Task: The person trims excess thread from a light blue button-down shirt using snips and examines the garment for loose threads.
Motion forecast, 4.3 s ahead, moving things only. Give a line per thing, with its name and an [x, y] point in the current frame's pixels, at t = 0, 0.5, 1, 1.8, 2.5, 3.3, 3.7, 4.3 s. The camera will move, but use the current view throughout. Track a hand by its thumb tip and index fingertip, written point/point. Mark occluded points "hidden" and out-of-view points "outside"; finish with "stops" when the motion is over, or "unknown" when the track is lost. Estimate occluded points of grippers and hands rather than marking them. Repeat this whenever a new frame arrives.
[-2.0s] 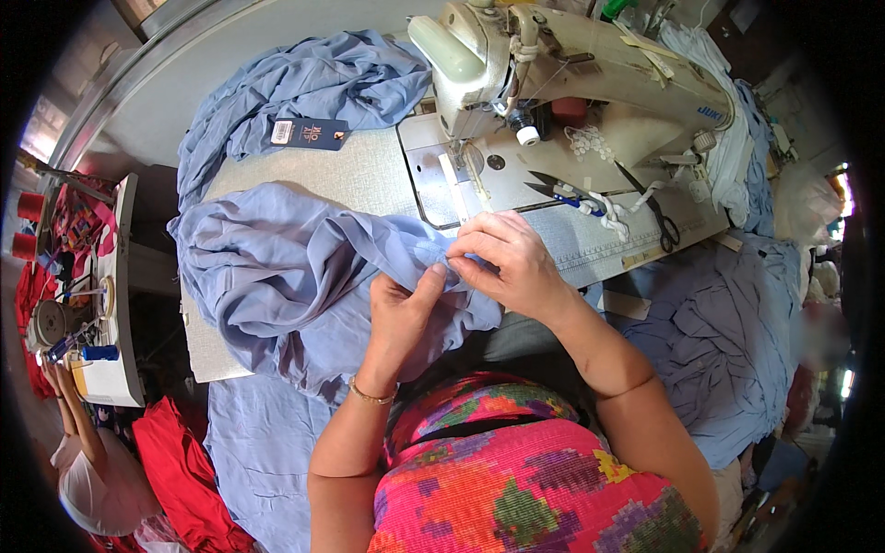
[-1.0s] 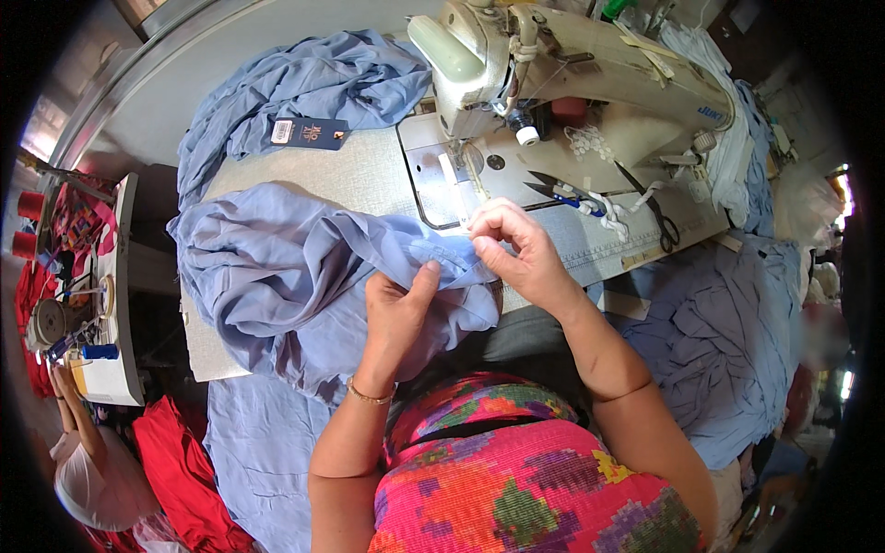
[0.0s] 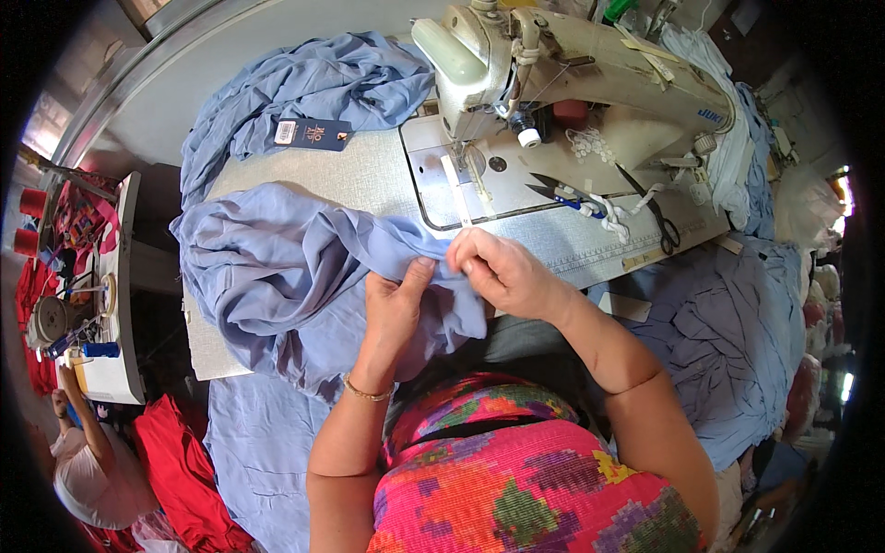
left hand: [422, 251]/[429, 245] [421, 242]/[427, 237] [427, 254]/[434, 249] [449, 273]/[462, 246] [456, 268]/[447, 245] [449, 267]/[444, 268] [440, 268]/[437, 274] [453, 270]/[436, 252]
right hand: [465, 267]/[464, 265] [462, 270]/[470, 249] [461, 231]/[464, 231] [462, 258]/[460, 206] [462, 243]/[456, 213] [462, 247]/[454, 213] [458, 261]/[453, 232] [459, 244]/[457, 211]

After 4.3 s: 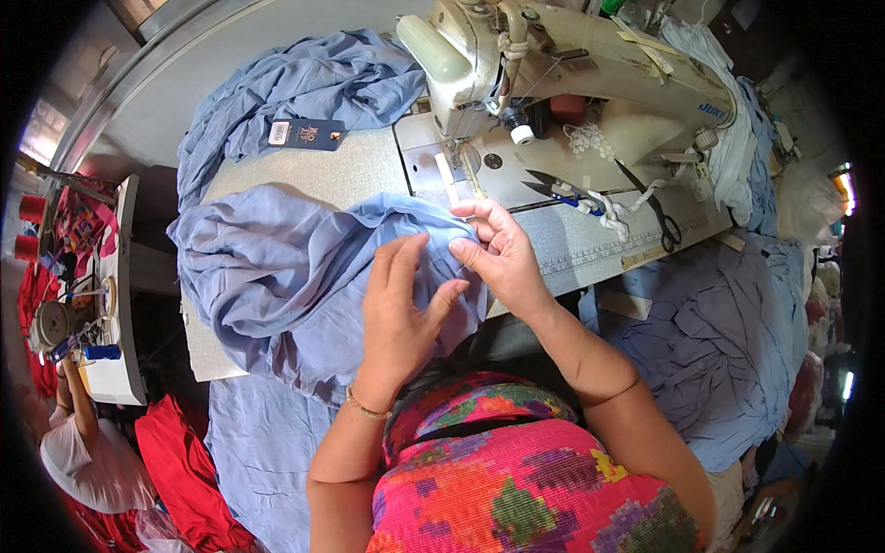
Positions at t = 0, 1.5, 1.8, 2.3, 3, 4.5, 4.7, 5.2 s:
left hand: [447, 271]/[429, 254] [424, 267]/[458, 265] [412, 251]/[425, 251] [437, 262]/[440, 263] [438, 268]/[440, 271] [430, 261]/[435, 262] [431, 262]/[436, 265] [416, 247]/[428, 247]
right hand: [453, 244]/[452, 210] [450, 281]/[432, 262] [452, 311]/[438, 293] [457, 262]/[448, 230] [449, 260]/[441, 237] [468, 267]/[468, 262] [460, 275]/[458, 272] [486, 233]/[489, 221]

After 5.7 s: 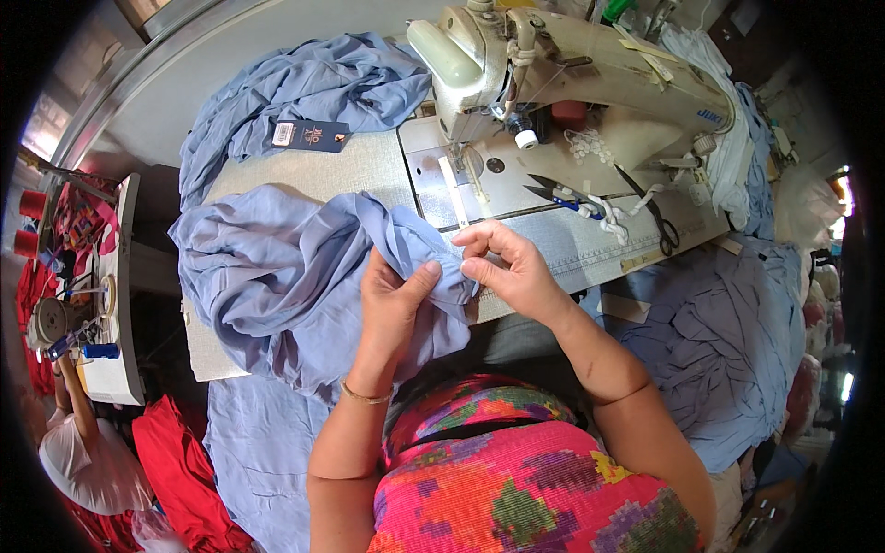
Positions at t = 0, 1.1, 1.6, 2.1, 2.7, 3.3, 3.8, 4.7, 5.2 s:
right hand: [465, 267]/[456, 245] [466, 251]/[472, 246] [457, 265]/[460, 256] [475, 247]/[477, 235] [463, 262]/[465, 252] [460, 266]/[465, 259] [465, 256]/[463, 246] [471, 262]/[471, 256] [462, 268]/[460, 267]

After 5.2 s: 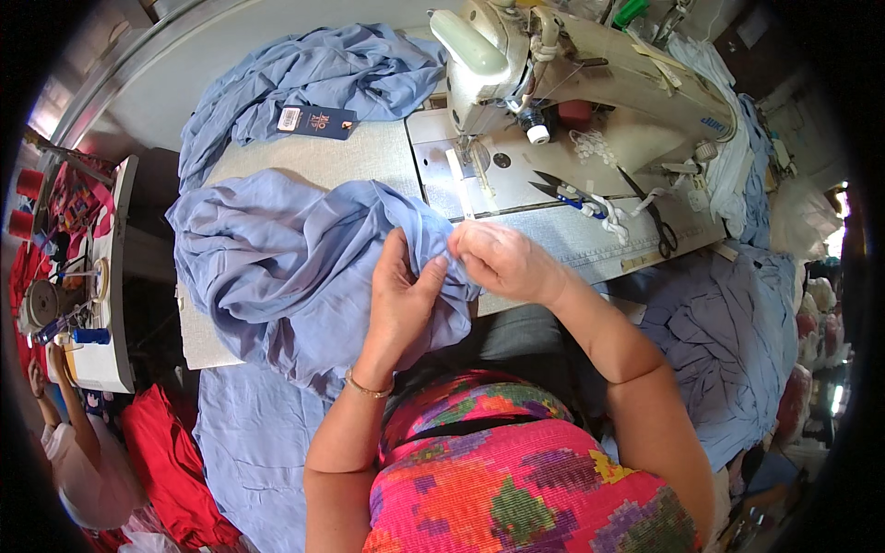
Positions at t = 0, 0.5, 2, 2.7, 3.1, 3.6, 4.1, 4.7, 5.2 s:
left hand: [442, 259]/[427, 238] [443, 257]/[430, 234] [433, 253]/[420, 227] [446, 247]/[426, 222] [445, 251]/[428, 225] [435, 248]/[422, 219] [438, 253]/[425, 218] [447, 261]/[433, 231] [454, 268]/[446, 257]
right hand: [464, 259]/[462, 258] [462, 255]/[459, 241] [499, 206]/[506, 199] [456, 259]/[456, 258] [468, 241]/[470, 249] [486, 229]/[480, 228] [468, 242]/[468, 205] [475, 237]/[469, 212] [471, 246]/[469, 215]

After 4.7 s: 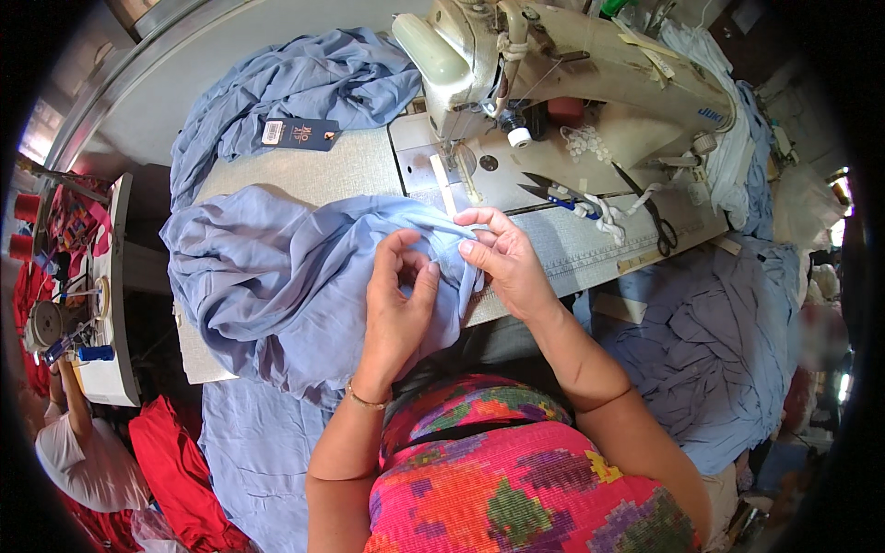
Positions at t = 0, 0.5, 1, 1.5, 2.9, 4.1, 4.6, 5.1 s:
left hand: [435, 271]/[420, 242] [442, 278]/[434, 268] [424, 277]/[422, 275] [439, 307]/[441, 298] [435, 290]/[429, 283] [430, 292]/[425, 280] [424, 289]/[421, 282] [388, 280]/[383, 273]
right hand: [463, 246]/[456, 220] [458, 256]/[456, 223] [453, 264]/[448, 232] [447, 275]/[433, 246] [453, 278]/[446, 231] [451, 276]/[446, 234] [446, 282]/[441, 244] [453, 271]/[452, 239]

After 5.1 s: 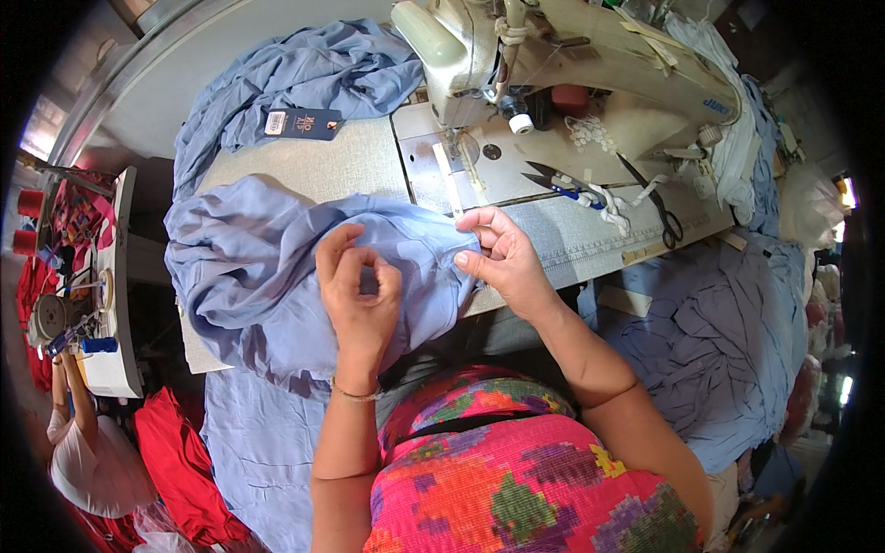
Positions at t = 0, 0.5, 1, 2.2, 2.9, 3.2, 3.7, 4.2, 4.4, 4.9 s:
blue-handled thread snips with white cord: [563, 182] [563, 182] [563, 182] [563, 182] [563, 182] [563, 182] [563, 182] [565, 180] [557, 192] [478, 288]
left hand: [389, 268]/[384, 260] [435, 282]/[430, 261] [428, 278]/[427, 269] [412, 276]/[411, 267] [421, 280]/[420, 272] [416, 278]/[416, 271] [422, 280]/[421, 278] [424, 273]/[426, 277] [425, 274]/[429, 276] [432, 273]/[428, 271]
right hand: [455, 259]/[454, 226] [454, 261]/[450, 226] [449, 264]/[446, 230] [446, 271]/[444, 236] [447, 274]/[440, 238] [445, 273]/[442, 240] [448, 263]/[443, 240] [560, 185]/[546, 153] [551, 192]/[540, 173] [467, 298]/[470, 275]

